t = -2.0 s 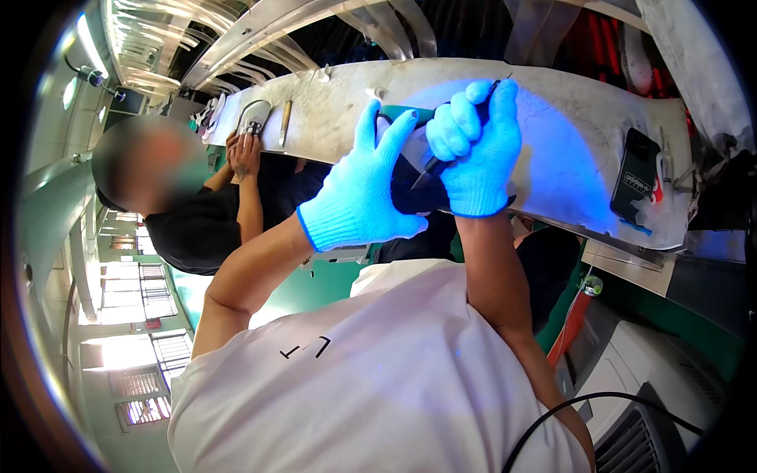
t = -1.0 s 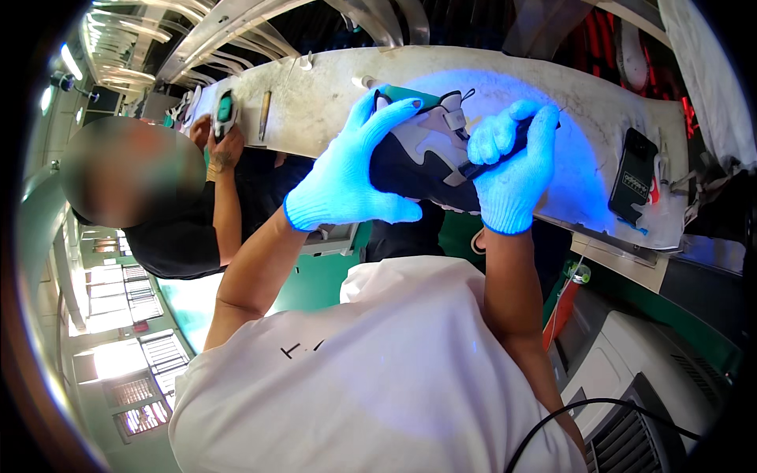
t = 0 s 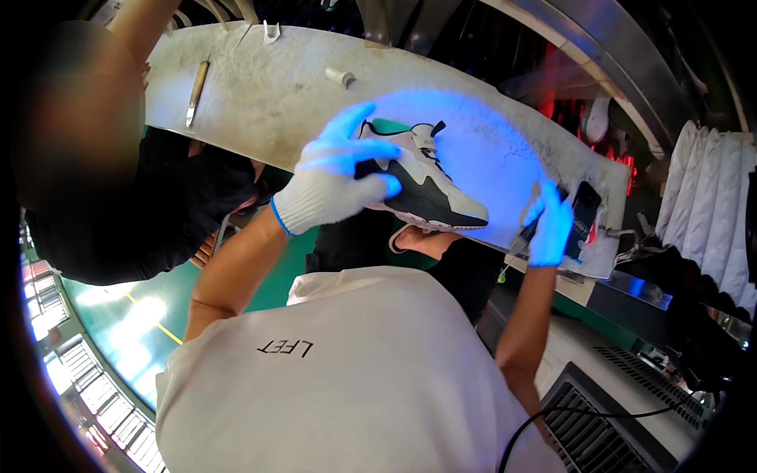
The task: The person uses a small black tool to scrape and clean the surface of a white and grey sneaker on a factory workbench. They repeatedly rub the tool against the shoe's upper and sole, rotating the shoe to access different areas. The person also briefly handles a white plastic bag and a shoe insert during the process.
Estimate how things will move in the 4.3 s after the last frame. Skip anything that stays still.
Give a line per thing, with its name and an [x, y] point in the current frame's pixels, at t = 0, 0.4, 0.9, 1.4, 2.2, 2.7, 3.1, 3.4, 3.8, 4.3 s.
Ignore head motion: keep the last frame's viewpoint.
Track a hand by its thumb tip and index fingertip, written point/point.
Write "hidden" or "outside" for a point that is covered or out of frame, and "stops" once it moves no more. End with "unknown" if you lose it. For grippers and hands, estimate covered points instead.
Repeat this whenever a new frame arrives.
white and grey sneaker with black sole: [416, 180] [505, 218] [453, 194] [461, 202] [457, 201] [460, 213] [444, 207] [446, 204] [444, 216] [441, 215]
black-handled scraper knife: [532, 225] [523, 216] [518, 211] [529, 206] [510, 206] [509, 236] [480, 256] [485, 250] [484, 257] [478, 257]
left hand: [383, 184]/[394, 148] [474, 243]/[515, 201] [411, 231]/[459, 153] [449, 236]/[502, 172] [454, 240]/[493, 178] [447, 249]/[494, 203] [442, 256]/[493, 208] [447, 250]/[493, 204] [442, 254]/[487, 223] [443, 249]/[484, 215]
right hand: [551, 180]/[547, 183] [524, 175]/[519, 168] [497, 179]/[498, 185] [581, 170]/[556, 166] [557, 167]/[534, 178] [529, 193]/[520, 202] [497, 198]/[486, 191] [501, 192]/[491, 192] [512, 206]/[497, 202] [508, 213]/[503, 209]

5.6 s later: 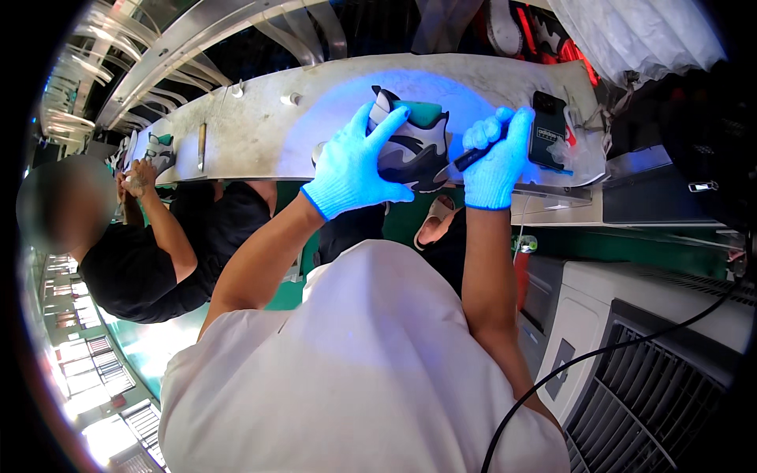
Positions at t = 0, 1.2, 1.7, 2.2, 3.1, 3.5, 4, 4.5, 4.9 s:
white and grey sneaker with black sole: [396, 148] [395, 150] [391, 154] [388, 175] [394, 201] [388, 181] [399, 116] [403, 112] [404, 113]
black-handled scraper knife: [475, 155] [464, 145] [499, 144] [462, 174] [429, 155] [467, 122] [472, 167] [449, 155] [498, 121]
left hand: [405, 194]/[405, 109] [403, 192]/[405, 117] [404, 199]/[411, 125] [404, 202]/[407, 162] [387, 204]/[390, 187] [390, 194]/[389, 162] [387, 156]/[383, 98] [385, 145]/[383, 96] [385, 143]/[381, 96]
right hand: [529, 111]/[501, 118] [485, 93]/[478, 116] [515, 94]/[510, 110] [465, 127]/[467, 135] [410, 161]/[412, 160] [450, 93]/[453, 103] [460, 138]/[462, 144] [433, 150]/[449, 146] [482, 113]/[513, 97]

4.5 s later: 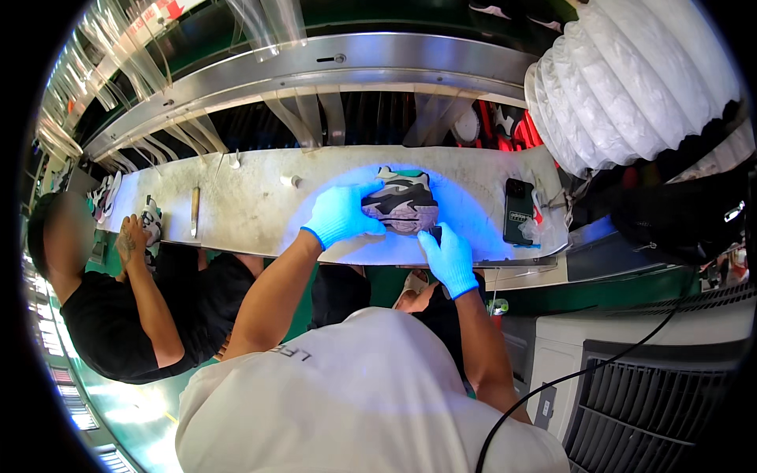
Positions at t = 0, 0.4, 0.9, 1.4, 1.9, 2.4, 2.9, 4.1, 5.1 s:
white and grey sneaker with black sole: [396, 203] [397, 205] [396, 213] [384, 273] [367, 264] [375, 256] [407, 290] [404, 214] [448, 255]
black-handled scraper knife: [434, 240] [475, 208] [475, 227] stops
left hand: [381, 234]/[377, 187] [381, 233]/[376, 187] [398, 258]/[374, 203] [387, 298]/[361, 251] [384, 295]/[341, 239] [388, 285]/[351, 230] [399, 306]/[389, 273] [332, 285]/[341, 284] [355, 292]/[364, 294]
right hand: [421, 236]/[433, 232] [462, 202]/[488, 185] [389, 256]/[431, 203] [376, 311]/[406, 255] [361, 311]/[392, 246] [365, 302]/[398, 235] [397, 357]/[423, 290] [397, 256]/[428, 222] [427, 302]/[439, 283]

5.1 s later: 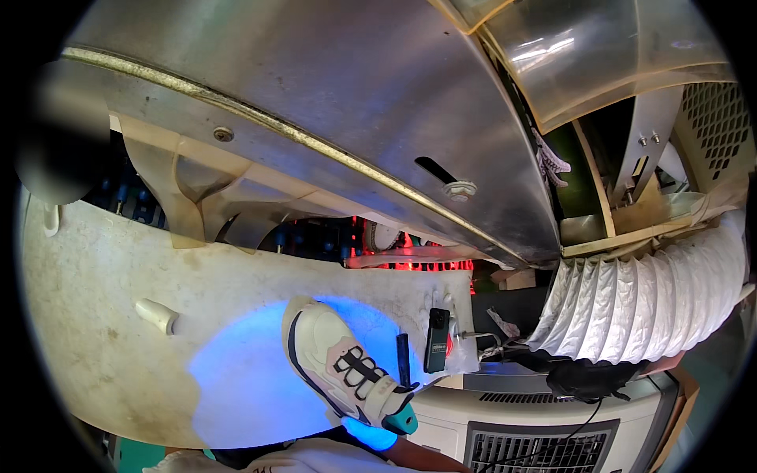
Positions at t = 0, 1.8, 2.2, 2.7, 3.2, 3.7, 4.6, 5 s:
white and grey sneaker with black sole: [345, 367] hidden hidden hidden [389, 316] [391, 308] [312, 377] [289, 344]
left hand: [190, 354]/[199, 354] [189, 339]/[199, 341] [188, 337]/[198, 340] [183, 331]/[192, 333] [220, 342]/[215, 348] [214, 343]/[221, 353] [274, 408]/[288, 354] [266, 390]/[260, 315]

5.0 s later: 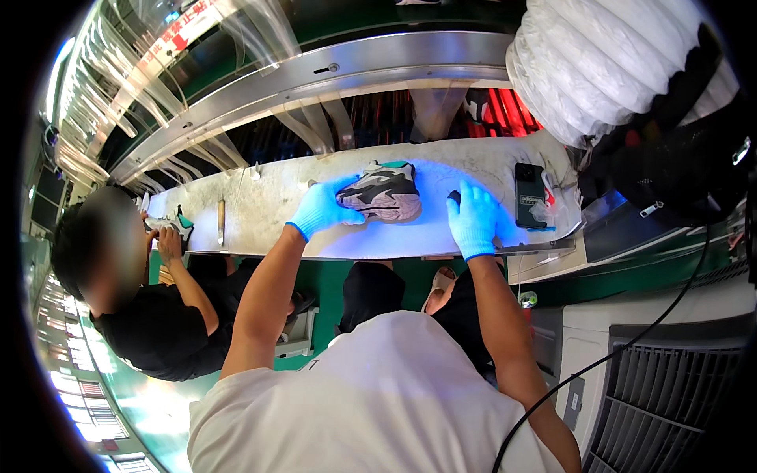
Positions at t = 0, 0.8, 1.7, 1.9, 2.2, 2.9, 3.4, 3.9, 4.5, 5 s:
white and grey sneaker with black sole: [378, 193] [360, 146] hidden hidden hidden hidden hidden hidden hidden hidden
black sole with pinkish tread: hidden hidden hidden hidden hidden [447, 4] [500, 9] stops
left hand: [361, 221]/[359, 177] [320, 172]/[320, 158] [434, 8]/outside [452, 8]/outside [449, 2]/outside [437, 28]/[432, 2] [468, 139]/[465, 112] [414, 105]/[403, 102] [408, 131]/[398, 117] [451, 104]/[448, 99]
right hand: [451, 202]/[464, 181] [453, 200]/[459, 191] [449, 201]/[456, 199] [443, 202]/[449, 198] [445, 202]/[451, 197] [449, 202]/[456, 193] [444, 208]/[451, 198] stops

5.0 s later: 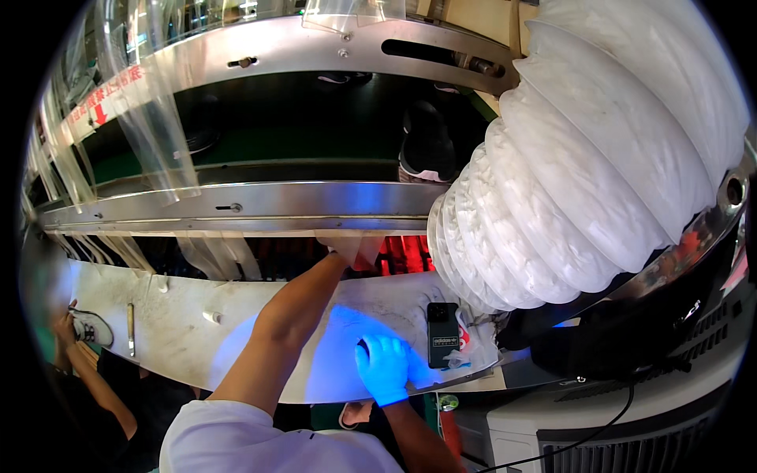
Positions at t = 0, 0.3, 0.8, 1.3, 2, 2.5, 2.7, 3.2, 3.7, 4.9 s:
soleless sneaker upper on green last: hidden [312, 294] [249, 331] [269, 359] [265, 366] [257, 357] [283, 377] [309, 390] [311, 407] [302, 408]
black sole with pinkish tread: [427, 144] [427, 144] [427, 144] [419, 131] [323, 364] [321, 368] [339, 426] [340, 428] [333, 442] [326, 456]
left hand: [363, 226]/[361, 219] [273, 288]/[293, 284] [262, 351]/[242, 327] [291, 393]/[246, 349] [291, 405]/[243, 364] [274, 396]/[271, 380] [299, 411]/[288, 376] [318, 422]/[315, 423] [334, 453]/[309, 447] [312, 456]/[311, 430]
right hand: [358, 348]/[365, 338] [361, 344]/[370, 327] [294, 388]/[300, 365] [411, 154]/[439, 137] [327, 430]/[325, 413] [348, 409]/[341, 395] [347, 434]/[348, 420] [355, 423]/[354, 407] [334, 447]/[344, 438] [307, 452]/[325, 427]

